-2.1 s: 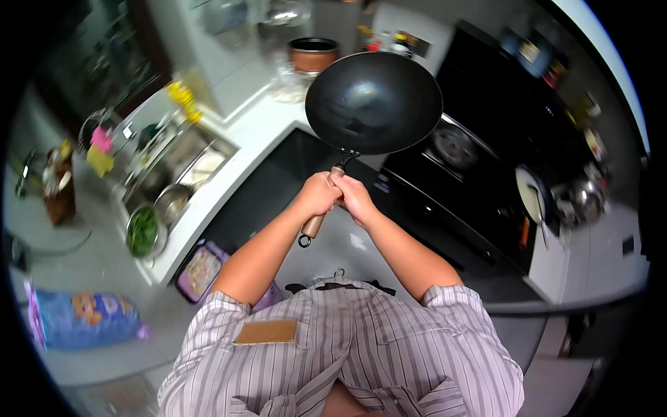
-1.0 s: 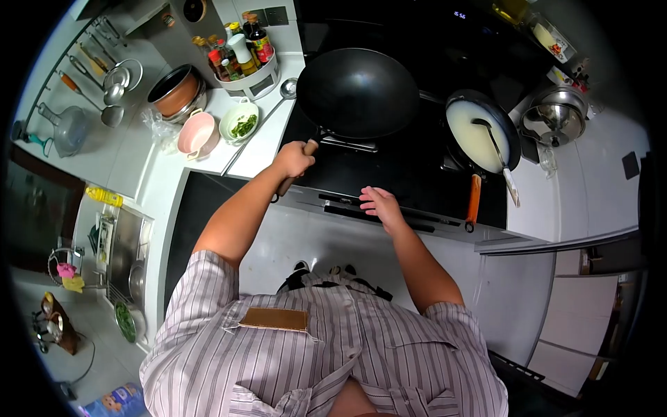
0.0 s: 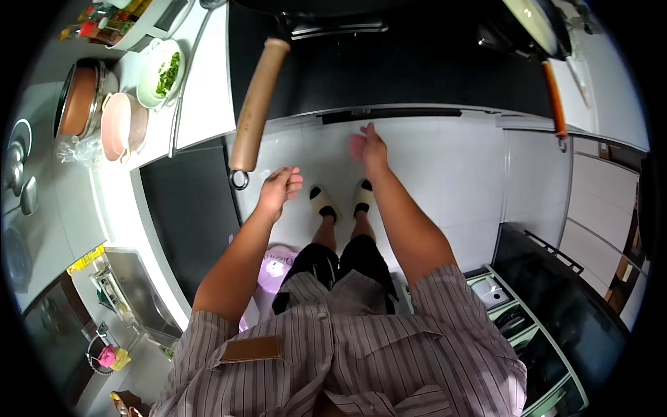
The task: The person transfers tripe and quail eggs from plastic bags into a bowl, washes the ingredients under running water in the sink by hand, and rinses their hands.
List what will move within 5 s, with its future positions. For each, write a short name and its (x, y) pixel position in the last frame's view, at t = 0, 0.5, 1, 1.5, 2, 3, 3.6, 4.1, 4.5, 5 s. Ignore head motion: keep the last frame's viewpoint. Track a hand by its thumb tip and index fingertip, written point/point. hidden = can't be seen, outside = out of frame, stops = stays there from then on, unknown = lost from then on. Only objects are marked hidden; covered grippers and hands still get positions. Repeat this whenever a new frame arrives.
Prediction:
black wok with wooden handle: (328, 6) (328, 6) (328, 6) outside outside outside stops
clear plastic bag of quail eggs: (80, 151) (80, 151) (80, 151) (80, 151) (80, 151) (80, 151) (89, 166) (92, 221) (95, 220) (101, 215)
left hand: (290, 168)/(298, 172) (272, 170)/(281, 170) (234, 86)/(261, 101) (265, 68)/(247, 87) (248, 79)/(249, 87) (103, 252)/(97, 246) (102, 250)/(101, 243) (92, 240)/(89, 238) (99, 241)/(93, 238) (94, 225)/(93, 224)
right hand: (370, 122)/(356, 129) (354, 103)/(351, 109) (378, 151)/(382, 147) (401, 170)/(395, 163) (371, 92)/(364, 79) (79, 210)/(65, 190) (76, 174)/(69, 154) (81, 220)/(78, 225) (100, 214)/(96, 224) (91, 218)/(90, 214)

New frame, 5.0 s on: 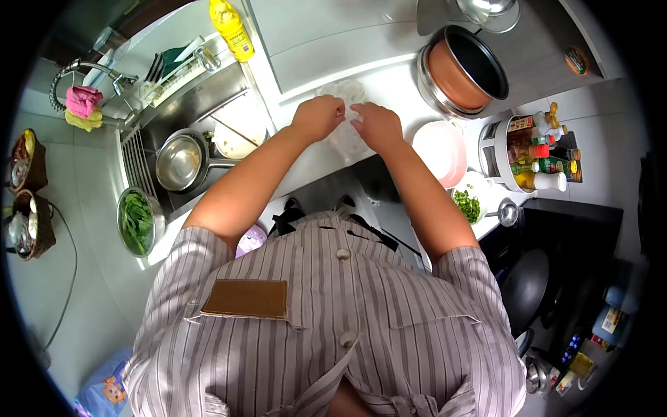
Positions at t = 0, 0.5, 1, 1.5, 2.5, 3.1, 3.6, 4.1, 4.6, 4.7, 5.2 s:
clear plastic bag of quail eggs: (347, 123) (336, 128) (332, 128) (338, 129) (336, 131) (329, 130) (326, 128) (330, 126) (329, 133) (327, 130) (331, 136)
left hand: (342, 118)/(339, 112) (318, 100)/(314, 97) (321, 103)/(319, 92) (332, 114)/(328, 109) (337, 110)/(337, 111) (315, 90)/(313, 111) (283, 86)/(292, 91) (300, 94)/(292, 85) (310, 84)/(308, 80) (295, 71)/(295, 69) (244, 117)/(244, 113)
right hand: (355, 118)/(356, 111) (356, 93)/(355, 84) (341, 109)/(345, 109) (372, 102)/(368, 94) (347, 114)/(352, 111) (335, 121)/(334, 111) (362, 130)/(350, 128) (349, 104)/(350, 89) (333, 118)/(332, 79) (331, 132)/(328, 96) (390, 134)/(379, 128)

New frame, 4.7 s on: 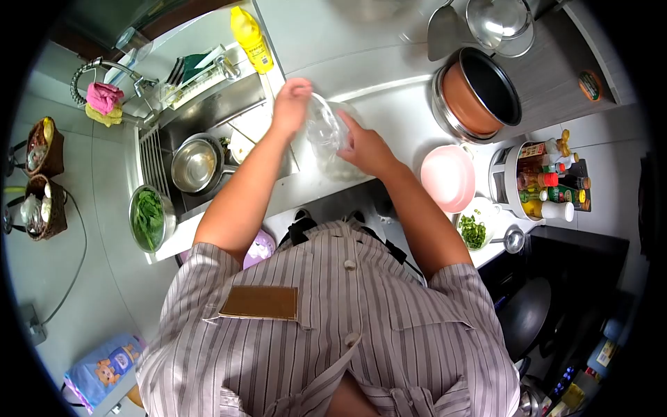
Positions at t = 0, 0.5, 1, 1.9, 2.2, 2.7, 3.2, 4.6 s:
clear plastic bag of quail eggs: (338, 149) (340, 156) (337, 162) (357, 152) (351, 155) stops
left hand: (310, 89)/(309, 88) (259, 131)/(259, 127) (305, 161)/(306, 143) (294, 113)/(292, 118) (353, 134)/(353, 121) (357, 126)/(358, 129) (357, 141)/(361, 136) (338, 119)/(347, 122)
right hand: (341, 152)/(340, 117) (398, 158)/(387, 152) (357, 176)/(365, 165) (394, 130)/(392, 120) (374, 125)/(370, 124) (370, 141)/(375, 140) (373, 142)/(374, 136) (370, 147)/(373, 147)

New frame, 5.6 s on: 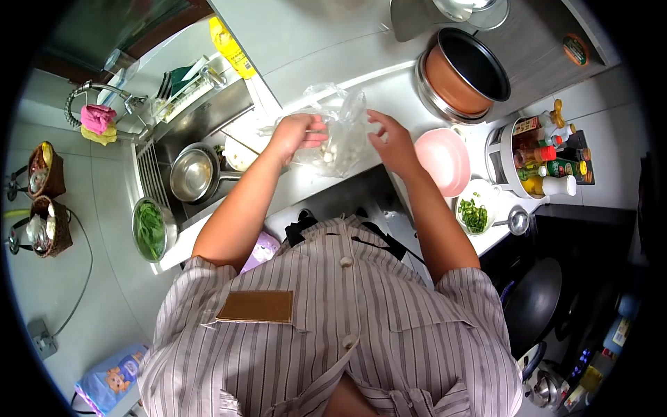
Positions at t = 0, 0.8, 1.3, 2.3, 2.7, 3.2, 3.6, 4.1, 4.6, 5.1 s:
clear plastic bag of tripe: (287, 130) (287, 130) (287, 130) (297, 148) (299, 148) (314, 145) (314, 150) (310, 151) (314, 146) (315, 153)
left hand: (313, 117)/(320, 120) (321, 114)/(323, 110) (321, 107)/(326, 112) (291, 145)/(296, 147) (260, 123)/(278, 129) (281, 132)/(306, 125) (312, 138)/(306, 130) (308, 145)/(303, 128) (305, 137)/(296, 117) (309, 137)/(297, 115)
right hand: (371, 133)/(371, 115) (370, 131)/(372, 127) (426, 111)/(413, 108) (313, 134)/(309, 128) (317, 136)/(319, 129) (324, 112)/(323, 118) (320, 121)/(313, 118) (315, 141)/(321, 137) (328, 118)/(325, 106) (317, 141)/(320, 137)

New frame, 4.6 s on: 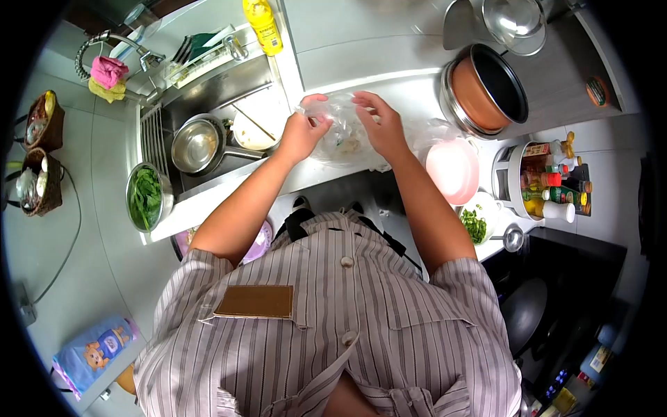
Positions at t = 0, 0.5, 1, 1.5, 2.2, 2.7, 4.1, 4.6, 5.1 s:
left hand: (330, 123)/(324, 101) (334, 124)/(327, 99) (325, 115)/(320, 97) (308, 98)/(315, 97) (311, 75)/(321, 91) (329, 129)/(320, 126) (314, 107)/(303, 106) (315, 94)/(310, 104) (330, 136)/(330, 115)
right hand: (359, 107)/(357, 96) (341, 129)/(344, 126) (340, 135)/(342, 129) (362, 129)/(357, 125) (336, 131)/(339, 112) (343, 131)/(343, 121) (374, 108)/(372, 105) (355, 127)/(354, 107) (353, 127)/(350, 120)

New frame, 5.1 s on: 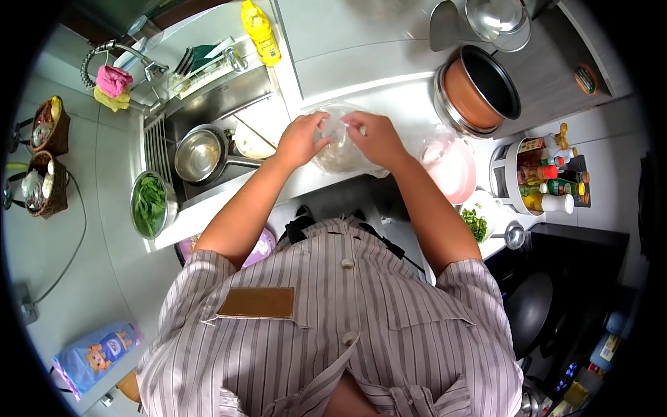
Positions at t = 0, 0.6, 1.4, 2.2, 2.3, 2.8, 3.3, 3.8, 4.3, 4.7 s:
clear plastic bag of tripe: (339, 145) (340, 144) (327, 139) (323, 155) (332, 163) (325, 156) (361, 129) (408, 111) (467, 197) (478, 210)
left hand: (328, 141)/(327, 120) (323, 120)/(331, 105) (299, 102)/(303, 95) (295, 104)/(300, 99) (316, 140)/(313, 109) (321, 113)/(321, 115) (402, 34)/(413, 55) outside/(470, 1) (536, 114)/(535, 118) (477, 122)/(483, 130)
right hand: (350, 130)/(347, 124) (367, 159)/(363, 159) (361, 190)/(357, 189) (358, 223)/(356, 211) (357, 222)/(357, 211) (363, 189)/(367, 180) (390, 162)/(401, 147) (383, 161)/(419, 134) (477, 209)/(468, 205) (496, 249)/(495, 245)

